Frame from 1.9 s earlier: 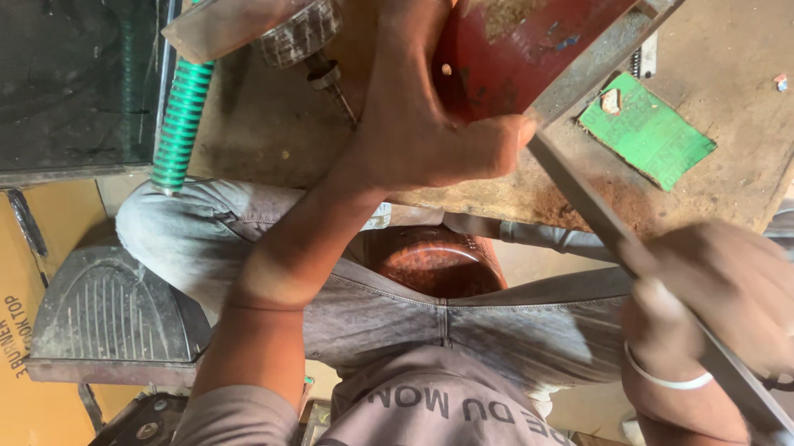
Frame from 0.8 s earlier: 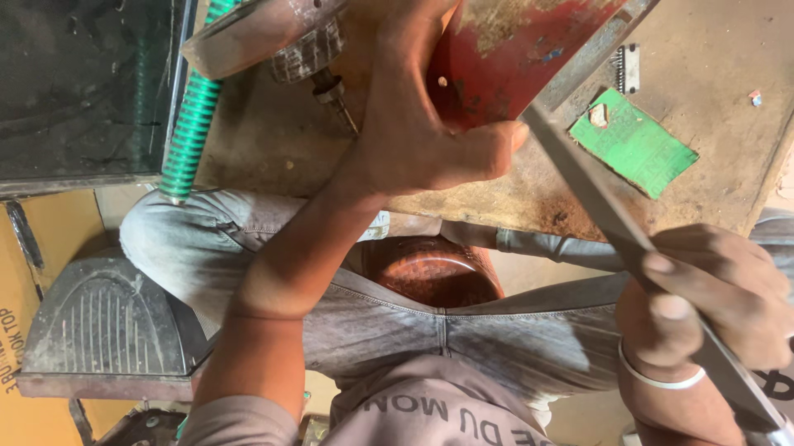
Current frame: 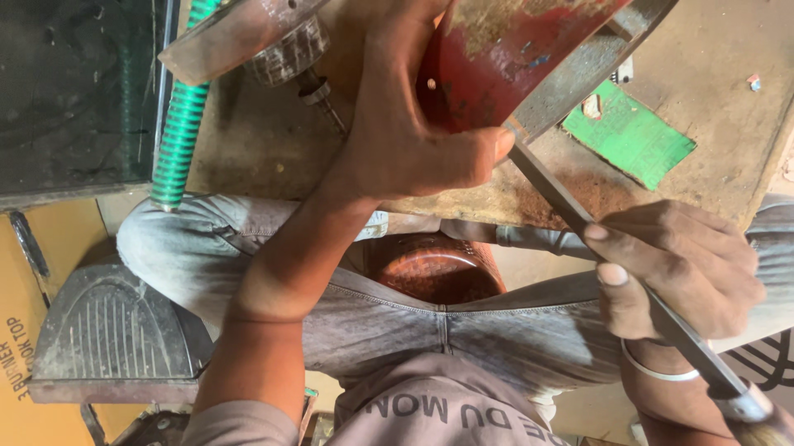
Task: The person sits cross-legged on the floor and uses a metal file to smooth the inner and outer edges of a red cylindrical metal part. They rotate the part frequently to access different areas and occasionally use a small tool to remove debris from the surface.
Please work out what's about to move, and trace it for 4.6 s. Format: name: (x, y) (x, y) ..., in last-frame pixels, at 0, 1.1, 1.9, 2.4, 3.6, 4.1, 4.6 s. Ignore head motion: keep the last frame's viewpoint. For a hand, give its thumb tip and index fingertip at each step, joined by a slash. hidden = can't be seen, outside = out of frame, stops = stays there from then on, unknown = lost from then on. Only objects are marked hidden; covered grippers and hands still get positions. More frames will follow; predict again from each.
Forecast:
red cylindrical metal housing: (540, 43) (534, 60) (536, 68) (535, 69) (551, 78) (540, 74) (535, 71)
long flat metal file: (624, 263) (668, 238) (670, 263) (648, 289) (674, 315) (656, 307) (620, 279)
left hand: (498, 135)/(485, 6) (487, 151)/(478, 6) (449, 135)/outside (443, 65)/(472, 4) (462, 93)/(510, 16) (449, 86)/(482, 18) (435, 87)/(473, 9)
right hand: (613, 263)/(617, 238) (695, 232)/(682, 215) (714, 308)/(691, 278) (657, 302)/(651, 266) (621, 299)/(600, 280) (626, 324)/(614, 302) (638, 289)/(631, 263)

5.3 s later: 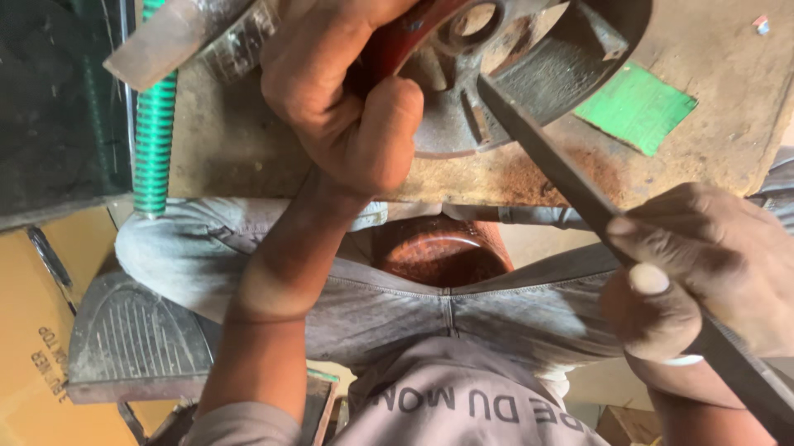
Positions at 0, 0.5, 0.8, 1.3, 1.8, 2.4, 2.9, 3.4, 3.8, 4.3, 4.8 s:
red cylindrical metal housing: (504, 43) (500, 45) (521, 40) (519, 31) (471, 50) (486, 36) (510, 33) (498, 44) (489, 33) (499, 32) (492, 38)
long flat metal file: (639, 254) (680, 246) (691, 243) (703, 243) (673, 263) (701, 238) (755, 229) (701, 205) (700, 210) (723, 233) (675, 222)
left hand: (390, 73)/outside (386, 81)/outside (407, 100)/(399, 15) (403, 86)/outside (412, 151)/outside (505, 103)/outside (505, 106)/outside (507, 85)/outside (505, 59)/outside (499, 75)/outside (489, 70)/outside
right hand: (676, 280)/(650, 243) (699, 281)/(671, 241) (735, 288)/(700, 253) (746, 286)/(716, 254) (701, 291)/(683, 263) (740, 275)/(713, 237) (745, 246)/(725, 211) (734, 236)/(714, 202) (728, 241)/(710, 207) (721, 250)/(703, 216) (720, 242)/(698, 205)

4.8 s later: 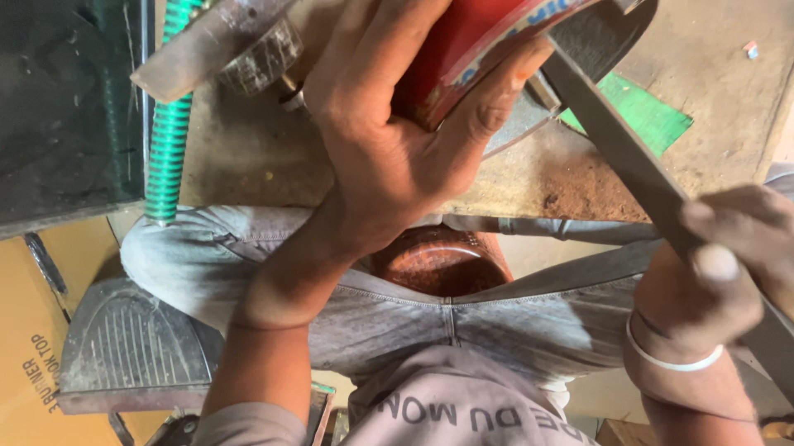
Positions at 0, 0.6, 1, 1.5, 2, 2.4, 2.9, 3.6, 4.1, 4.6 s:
red cylindrical metal housing: (521, 43) (527, 46) (537, 48) (529, 44) (529, 43) (534, 51) (525, 47) (519, 47) (531, 51) (535, 49)
long flat metal file: (685, 229) (703, 220) (746, 233) (732, 237) (717, 221) (720, 250) (747, 250) (731, 222) (741, 248) (737, 237)
left hand: (516, 75)/outside (531, 84)/outside (532, 89)/outside (529, 83)/outside (522, 86)/outside (541, 102)/outside (546, 98)/outside (526, 83)/outside (533, 94)/(501, 16) (539, 86)/(507, 14)
right hand: (729, 250)/(707, 214) (729, 251)/(707, 220) (740, 249)/(715, 217) (737, 257)/(714, 224) (735, 256)/(712, 224) (738, 261)/(717, 228) (734, 250)/(714, 219) (750, 251)/(731, 221) (746, 245)/(727, 214) (751, 243)/(731, 212)

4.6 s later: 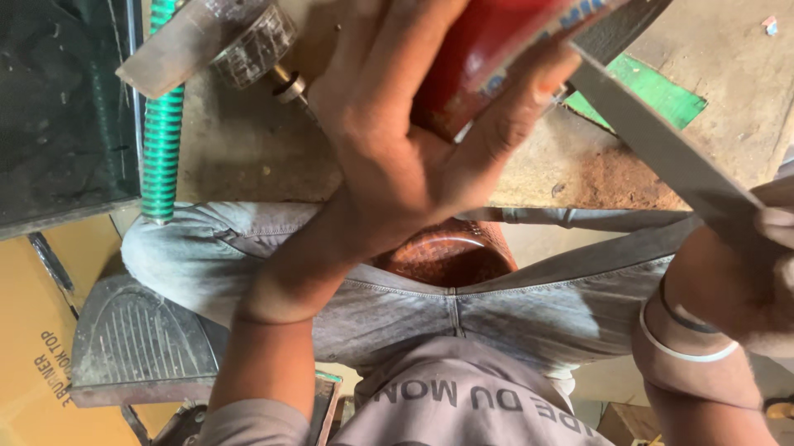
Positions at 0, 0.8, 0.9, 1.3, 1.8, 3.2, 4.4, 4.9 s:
red cylindrical metal housing: (533, 32) (538, 31) (527, 32) (529, 28) (538, 35) (533, 29) (531, 17) (544, 2)
long flat metal file: (747, 225) (736, 226) (698, 197) (741, 213) (718, 192) (697, 171) (663, 216) (686, 211)
left hand: (538, 72)/outside (542, 91)/outside (542, 93)/outside (538, 87)/outside (518, 110)/outside (535, 95)/outside (500, 35)/outside (498, 28)/outside
right hand: (762, 232)/(741, 200) (788, 253)/(750, 207) (773, 241)/(742, 199) (766, 215)/(723, 181) (789, 202)/(742, 161) (709, 189)/(698, 164) (662, 225)/(648, 185) (680, 233)/(670, 201)

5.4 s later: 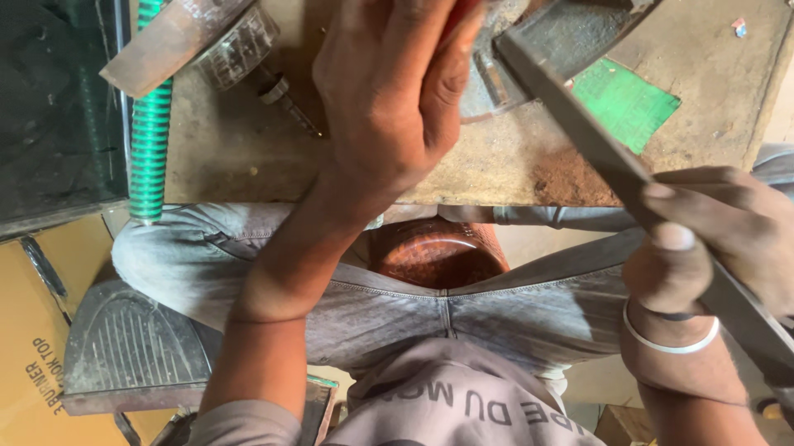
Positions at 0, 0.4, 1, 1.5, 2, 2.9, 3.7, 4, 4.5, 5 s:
red cylindrical metal housing: (527, 15) (533, 16) (533, 15) (533, 2) outside outside outside outside outside (525, 9)
long flat metal file: (648, 204) (672, 223) (641, 212) (675, 205) (655, 207) (640, 196) (661, 205) (660, 204) (633, 223) (622, 232)
left hand: (462, 32)/outside (459, 17)/outside (460, 26)/outside (457, 33)/outside (453, 22)/outside (454, 19)/outside (452, 16)/outside (460, 29)/outside (496, 78)/outside (504, 87)/outside
right hand: (672, 234)/(667, 208) (622, 216)/(629, 180) (657, 206)/(647, 188) (665, 202)/(654, 189) (673, 196)/(662, 179) (649, 194)/(652, 173) (653, 194)/(654, 181) (652, 189)/(651, 176) (635, 223)/(636, 204) (618, 217)/(616, 204)

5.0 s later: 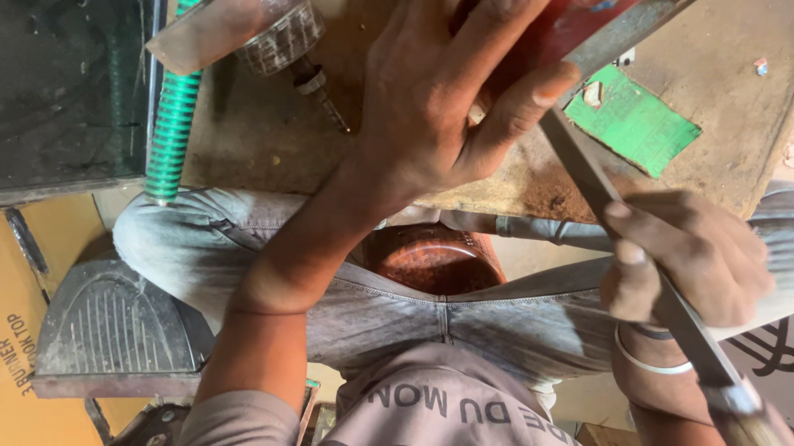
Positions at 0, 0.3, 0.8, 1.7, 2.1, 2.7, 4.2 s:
red cylindrical metal housing: (564, 19) (563, 18) (571, 14) outside outside outside outside
long flat metal file: (635, 242) (635, 240) (657, 263) (615, 222) (674, 246) (659, 236) (631, 211)
left hand: (534, 93)/outside (533, 85)/outside (517, 76)/outside (506, 27)/outside (476, 44)/outside (497, 75)/outside (449, 55)/outside
right hand: (633, 227)/(629, 214) (629, 231)/(630, 223) (635, 235)/(638, 223) (593, 230)/(636, 205) (655, 241)/(697, 231) (643, 209)/(670, 211) (631, 203)/(663, 204)

